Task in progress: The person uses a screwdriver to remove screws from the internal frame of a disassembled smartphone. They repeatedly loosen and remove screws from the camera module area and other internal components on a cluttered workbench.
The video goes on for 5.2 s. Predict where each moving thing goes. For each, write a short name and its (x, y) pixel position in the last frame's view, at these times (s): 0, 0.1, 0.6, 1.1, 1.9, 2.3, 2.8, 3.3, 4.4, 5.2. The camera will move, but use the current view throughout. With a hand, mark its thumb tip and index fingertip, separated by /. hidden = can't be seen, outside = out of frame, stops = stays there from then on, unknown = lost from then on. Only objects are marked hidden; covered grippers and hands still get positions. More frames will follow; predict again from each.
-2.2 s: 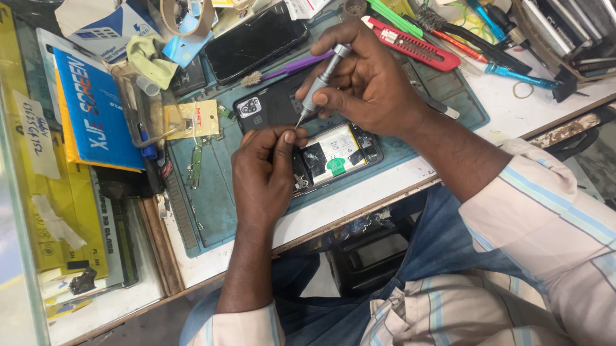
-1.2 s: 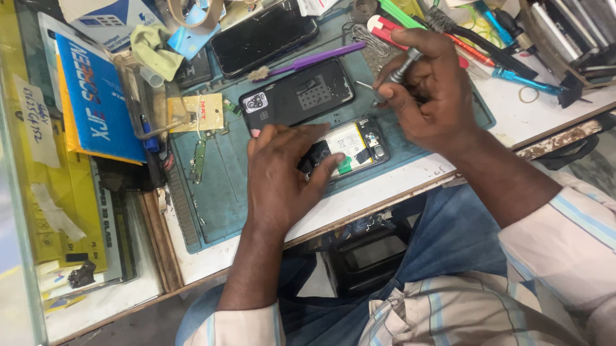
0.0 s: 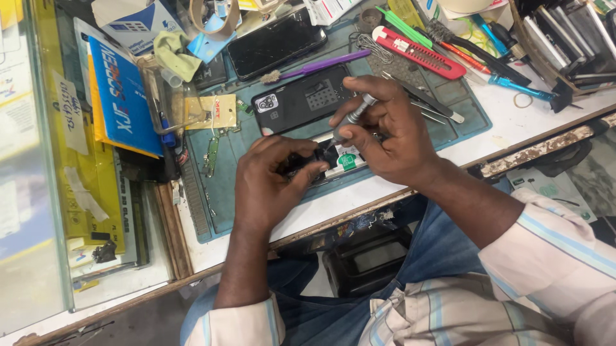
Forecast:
silver precision screwdriver: (350, 120) (351, 119) (348, 126) (345, 129) (347, 133) (346, 133) (348, 133) (348, 130) (318, 128) (304, 128)
left hand: (326, 169)/(312, 149) (330, 168)/(313, 152) (318, 161)/(314, 154) (318, 159)/(313, 151) (317, 160)/(313, 152) (318, 159)/(314, 152) (319, 158)/(313, 151) (322, 164)/(308, 143) (304, 170)/(292, 167) (303, 170)/(290, 169)
right hand: (345, 133)/(350, 83) (344, 130)/(351, 80) (344, 136)/(351, 90) (343, 139)/(346, 92) (343, 144)/(348, 97) (339, 148)/(345, 97) (339, 148)/(345, 99) (340, 140)/(347, 91) (311, 139)/(304, 87) (306, 141)/(280, 103)

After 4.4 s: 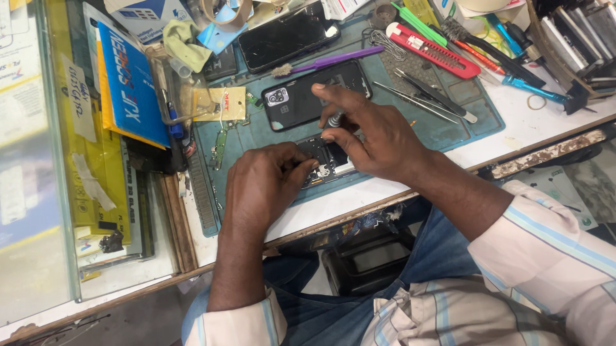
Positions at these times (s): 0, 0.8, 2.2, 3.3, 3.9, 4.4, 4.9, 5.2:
silver precision screwdriver: (332, 124) (320, 123) (323, 121) (321, 124) (347, 75) (358, 25) (359, 29) (361, 32)
left hand: (314, 166)/(302, 163) (313, 167)/(300, 165) (313, 161)/(302, 158) (308, 166)/(297, 161) (309, 165)/(302, 160) (321, 156)/(316, 148) (322, 155)/(317, 150) (315, 148)/(309, 143)
right hand: (324, 136)/(321, 81) (321, 136)/(298, 97) (310, 140)/(293, 100) (313, 144)/(305, 104) (336, 99)/(320, 37) (348, 36)/(363, 3) (345, 39)/(360, 18) (345, 39)/outside

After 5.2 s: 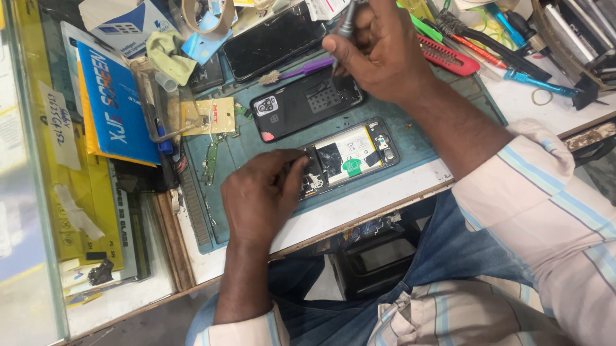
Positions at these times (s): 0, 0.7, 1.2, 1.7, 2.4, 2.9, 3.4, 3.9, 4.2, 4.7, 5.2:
silver precision screwdriver: (345, 33) (311, 89) (312, 89) (310, 93) (307, 94) (307, 90) (309, 89) (312, 88) (308, 94) (303, 112) (300, 126)
left hand: (304, 161)/(297, 156) (306, 148)/(301, 140) (302, 149)/(297, 144) (303, 150)/(300, 145) (295, 151)/(294, 146) (287, 143)/(287, 141) (289, 144)/(288, 140) (291, 146)/(289, 139) (276, 155)/(268, 147) (282, 163)/(277, 156) (281, 164)/(277, 158)
right hand: (328, 41)/outside (300, 113)/(294, 52) (300, 115)/(293, 56) (299, 116)/(291, 60) (299, 117)/(286, 63) (301, 107)/(304, 64) (302, 108)/(308, 67) (303, 107)/(310, 64) (299, 121)/(297, 68) (296, 142)/(280, 91) (296, 159)/(271, 115)

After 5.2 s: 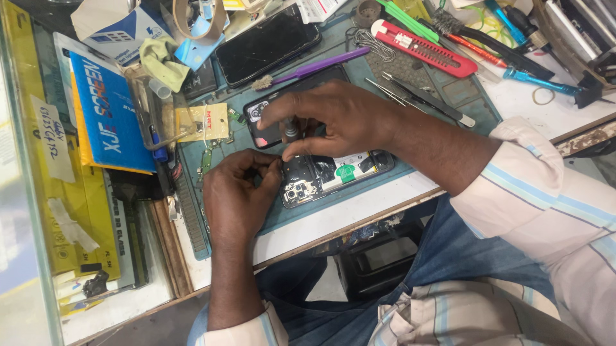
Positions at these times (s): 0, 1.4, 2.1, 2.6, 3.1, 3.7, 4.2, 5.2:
silver precision screwdriver: (292, 132) (284, 138) (286, 137) (284, 133) (288, 109) stops
left hand: (276, 169)/(272, 164) (277, 168)/(268, 170) (273, 170)/(268, 168) (270, 162)/(266, 166) (271, 166)/(264, 159) (288, 164)/(276, 169) (287, 164)/(282, 169) (277, 157)/(282, 168)
right hand: (289, 165)/(262, 122) (282, 162)/(251, 127) (283, 171)/(249, 121) (283, 162)/(252, 115) (283, 130)/(261, 74) (282, 136)/(266, 89) (288, 126)/(288, 88) (287, 128)/(266, 84)

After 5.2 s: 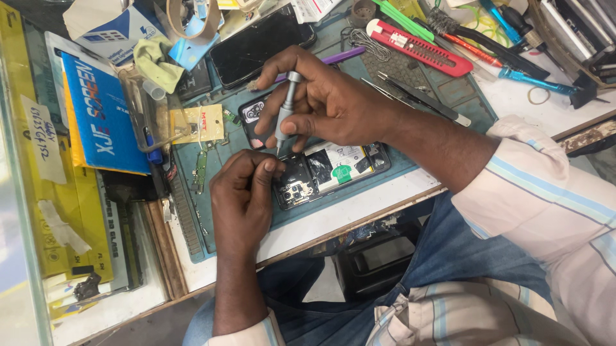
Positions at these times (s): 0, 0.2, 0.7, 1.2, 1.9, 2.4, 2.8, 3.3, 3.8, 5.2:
silver precision screwdriver: (286, 112) (286, 110) (286, 108) (284, 111) (286, 118) (284, 158) (284, 160) (284, 161) (284, 171) (280, 187)
left hand: (273, 157)/(278, 168) (267, 156)/(274, 169) (262, 157)/(274, 175) (265, 156)/(276, 174) (263, 153)/(275, 160) (270, 160)/(263, 159) (269, 162)/(264, 164) (268, 164)/(260, 167) (263, 169)/(261, 166) (273, 177)/(262, 168)
right hand: (282, 128)/(261, 84) (282, 123)/(266, 82) (281, 122)/(268, 81) (280, 123)/(269, 87) (283, 139)/(260, 88) (286, 187)/(253, 152) (285, 191)/(254, 158) (283, 190)/(252, 159) (289, 203)/(245, 172) (283, 197)/(250, 165)

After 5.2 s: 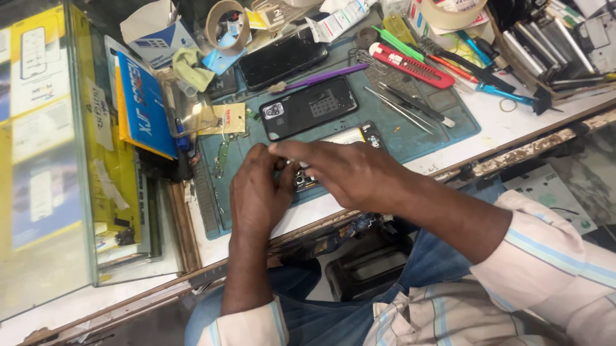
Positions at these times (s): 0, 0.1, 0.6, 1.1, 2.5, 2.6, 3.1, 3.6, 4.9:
silver precision screwdriver: (302, 165) (308, 155) (310, 152) (313, 149) (358, 70) (358, 69) (360, 69) (393, 77) (375, 117)
left hand: (292, 165)/(282, 157) (292, 166)/(286, 152) (284, 172)/(285, 148) (297, 167)/(286, 156) (298, 164)/(290, 150) (297, 162)/(289, 149) (297, 161)/(290, 149) (295, 162)/(288, 150) (351, 163)/(346, 160)
right hand: (304, 176)/(279, 142) (297, 168)/(290, 131) (298, 184)/(269, 161) (309, 164)/(286, 123) (348, 84)/(356, 34) (351, 84)/(358, 35) (353, 83)/(362, 33) (379, 90)/(400, 31) (366, 129)/(381, 79)

